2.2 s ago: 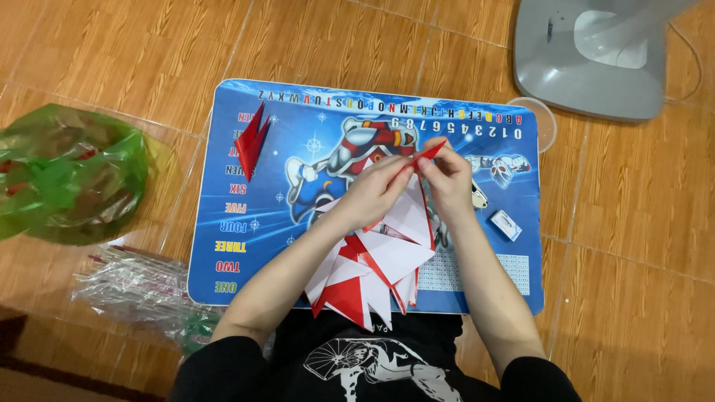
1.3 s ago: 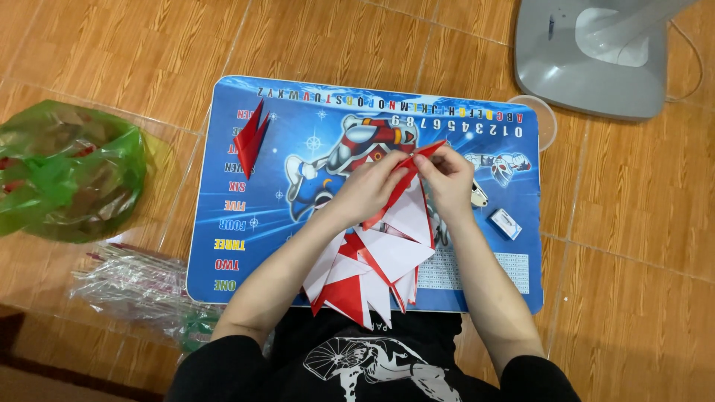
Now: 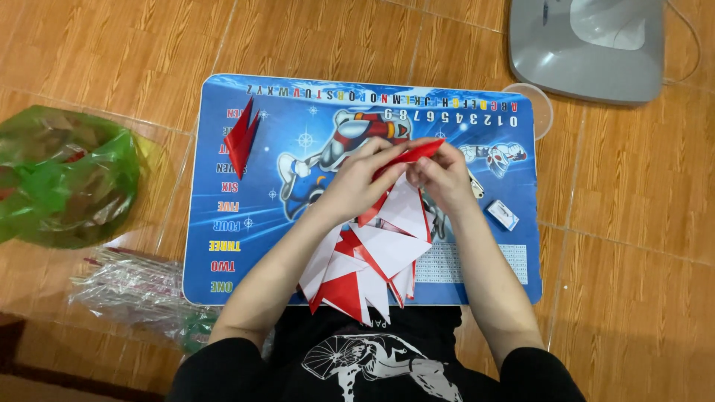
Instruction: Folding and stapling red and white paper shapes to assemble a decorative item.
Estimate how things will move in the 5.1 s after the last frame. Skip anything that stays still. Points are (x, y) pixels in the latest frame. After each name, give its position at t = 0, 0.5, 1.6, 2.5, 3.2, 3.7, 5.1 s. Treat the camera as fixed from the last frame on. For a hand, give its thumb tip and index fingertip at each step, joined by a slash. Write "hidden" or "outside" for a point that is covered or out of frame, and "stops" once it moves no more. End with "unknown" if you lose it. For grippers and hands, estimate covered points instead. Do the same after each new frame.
red paper folded into a cone: (413, 154) (412, 151) (404, 151) (413, 155) (385, 178) (385, 166) (393, 157)
left hand: (403, 169)/(404, 146) (395, 162)/(398, 149) (389, 160)/(393, 151) (395, 167)/(396, 156) (400, 181)/(397, 170) (392, 163)/(395, 159) (362, 110)/(367, 107)
right hand: (422, 158)/(414, 147) (430, 148)/(422, 143) (474, 135)/(461, 132) (430, 151)/(431, 158) (404, 186)/(406, 180) (393, 181)/(401, 181) (409, 162)/(410, 162)

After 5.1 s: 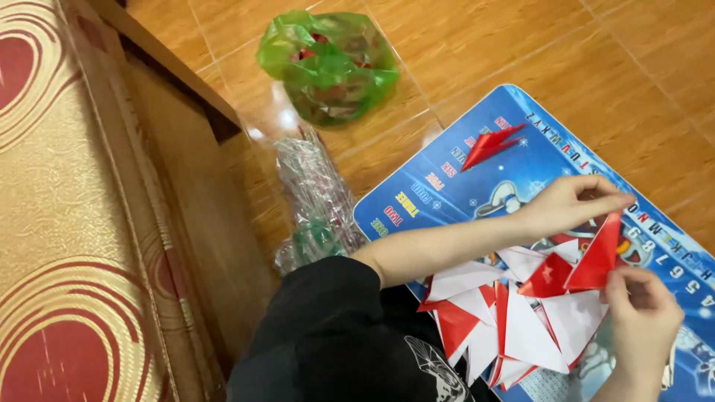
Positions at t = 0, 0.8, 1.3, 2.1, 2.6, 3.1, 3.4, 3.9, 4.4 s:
red paper folded into a cone: (598, 257) (584, 251) (610, 240) (598, 230) (645, 274) (612, 253) (605, 251) (622, 262) (616, 257)
left hand: (616, 199)/(617, 200) (568, 158)/(575, 160) (603, 231)/(622, 233) (588, 220)/(593, 214) (599, 249)/(610, 239) (607, 258)/(616, 244) (600, 241)/(598, 229) (618, 256)/(631, 242) (606, 248)/(609, 247)
right hand: (606, 273)/(606, 274) (602, 280)/(599, 282) (610, 271)/(599, 266) (619, 272)/(605, 260) (644, 274)/(647, 273) (614, 261)/(618, 257) (612, 262)/(625, 259) (608, 272)/(617, 273) (621, 273)/(627, 264)

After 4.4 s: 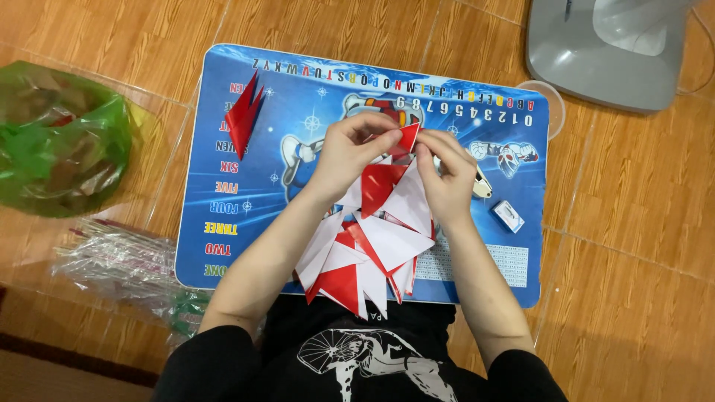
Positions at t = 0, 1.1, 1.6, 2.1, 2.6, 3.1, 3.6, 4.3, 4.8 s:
red paper folded into a cone: (407, 137) (447, 125) (450, 123) (449, 123) (453, 125) (452, 126) (454, 140) (438, 124) (416, 102)
cream stapler: (480, 183) (480, 183) (480, 183) (480, 183) (480, 183) (480, 183) (480, 183) (475, 169) (472, 162)
left hand: (395, 136)/(397, 132) (407, 150)/(412, 132) (408, 148)/(413, 133) (402, 139)/(409, 129) (412, 154)/(413, 138) (416, 156)/(419, 137) (404, 139)/(410, 131) (396, 131)/(399, 123) (375, 113)/(380, 104)
right hand: (419, 147)/(418, 137) (428, 140)/(424, 137) (431, 137)/(421, 142) (431, 141)/(423, 148) (431, 141)/(423, 149) (443, 135)/(431, 145) (421, 146)/(420, 142) (433, 144)/(443, 127) (458, 173)/(475, 153)

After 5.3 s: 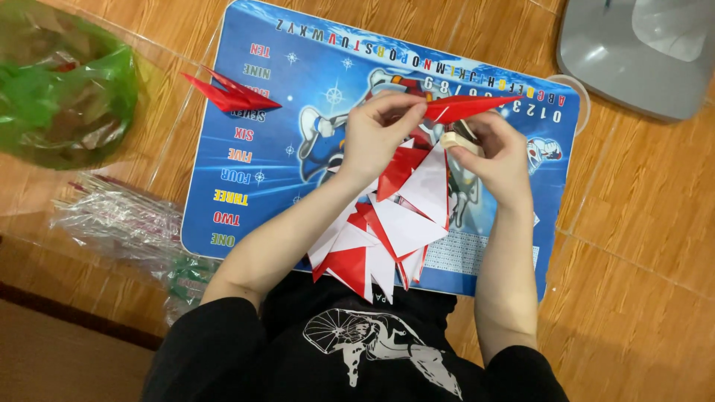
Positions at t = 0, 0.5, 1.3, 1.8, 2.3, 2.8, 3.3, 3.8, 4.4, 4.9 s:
red paper folded into a cone: (464, 107) (482, 123) (474, 120) (457, 85) (473, 113) (476, 113) (482, 114) (428, 123) (406, 132) (455, 116)
nested red paper cones: (235, 97) (235, 97) (235, 97) (235, 97) (235, 97) (235, 97) (235, 97) (235, 97) (235, 97) (252, 96)
cream stapler: (460, 138) (460, 142) (459, 143) (477, 125) (490, 131) stops
left hand: (418, 110)/(423, 102) (430, 127)/(437, 117) (434, 141)/(442, 106) (416, 107)/(427, 96) (431, 135)/(440, 114) (433, 142)/(434, 131) (428, 123)/(436, 115) (424, 124)/(428, 111) (398, 93)/(396, 99) (228, 56)/(215, 69)
right hand: (451, 151)/(461, 119) (448, 154)/(458, 126) (455, 152)/(461, 124) (465, 130)/(488, 107) (442, 143)/(444, 128) (447, 133)/(446, 138) (478, 122)/(463, 126) (410, 158)/(425, 160) (400, 164)/(416, 170) (420, 150)/(436, 155)

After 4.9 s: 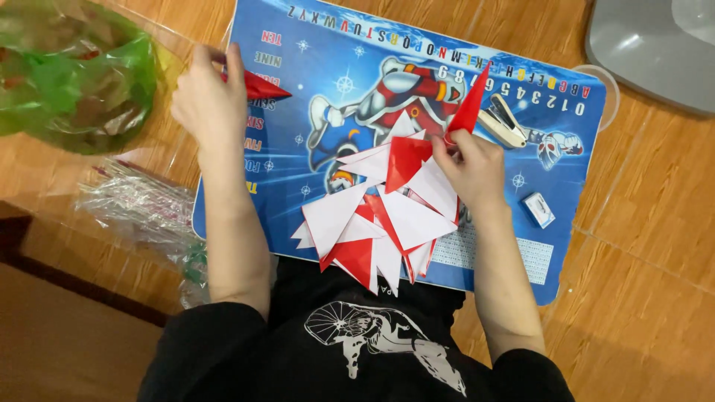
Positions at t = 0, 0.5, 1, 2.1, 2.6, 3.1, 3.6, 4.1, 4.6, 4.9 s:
red paper folded into a cone: (468, 106) (475, 94) (482, 93) (485, 97) (496, 96) (495, 96) (477, 101) (447, 109) hidden hidden
nested red paper cones: (257, 86) (396, 65) (422, 91) (435, 127) (437, 123) (421, 101) (422, 105) (436, 109) (445, 131) (439, 109)
left hand: (237, 46)/(225, 59) (369, 87)/(374, 54) (411, 108)/(409, 99) (431, 139)/(427, 133) (432, 140)/(421, 145) (420, 120)/(411, 84) (421, 131)/(412, 86) (422, 142)/(434, 86) (426, 155)/(449, 102) (428, 136)/(441, 89)
right hand: (431, 141)/(447, 147) (441, 127)/(456, 130) (443, 125)/(455, 121) (459, 119)/(456, 116) (470, 114)/(463, 115) (471, 114)/(462, 113) (451, 128)/(443, 124) (427, 146)/(426, 135) (427, 157)/(418, 150) (436, 152)/(426, 138)

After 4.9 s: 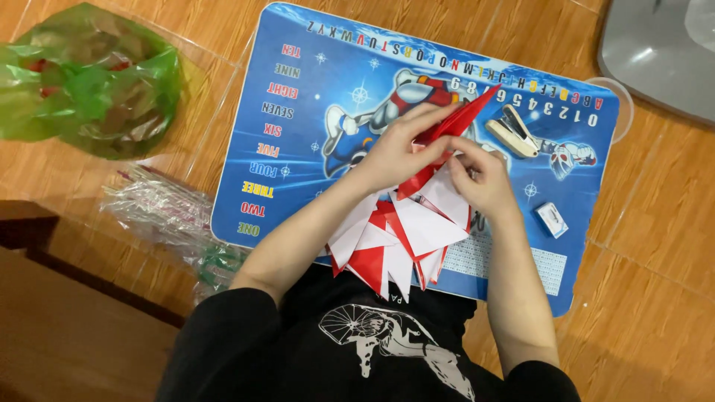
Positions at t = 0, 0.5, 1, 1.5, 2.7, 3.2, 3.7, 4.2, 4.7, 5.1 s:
nested red paper cones: (458, 119) (329, 48) (318, 61) stops
red and white paper triangle: (446, 197) (446, 197) (458, 186) (464, 157) (511, 128) (522, 127) (520, 112) (467, 116) (414, 69) (416, 107)
red and white paper triangle: hidden hidden hidden hidden hidden hidden hidden (464, 141) (414, 150) (399, 172)
left hand: (445, 145)/(460, 101) (337, 75)/(328, 42) (445, 170)/(449, 150) (455, 155)/(458, 139) (461, 175)/(452, 167) (464, 177)/(465, 173) (464, 161)/(462, 127) (451, 146)/(454, 127) (401, 95)/(396, 86) (417, 127)/(425, 114)
right hand: (452, 162)/(443, 147) (486, 133)/(477, 124) (456, 158)/(466, 162) (476, 135)/(478, 145) (566, 119)/(539, 115) (584, 119)/(558, 115) (572, 118)/(554, 119) (475, 143)/(480, 136) (401, 167)/(409, 130) (441, 147)/(442, 136)

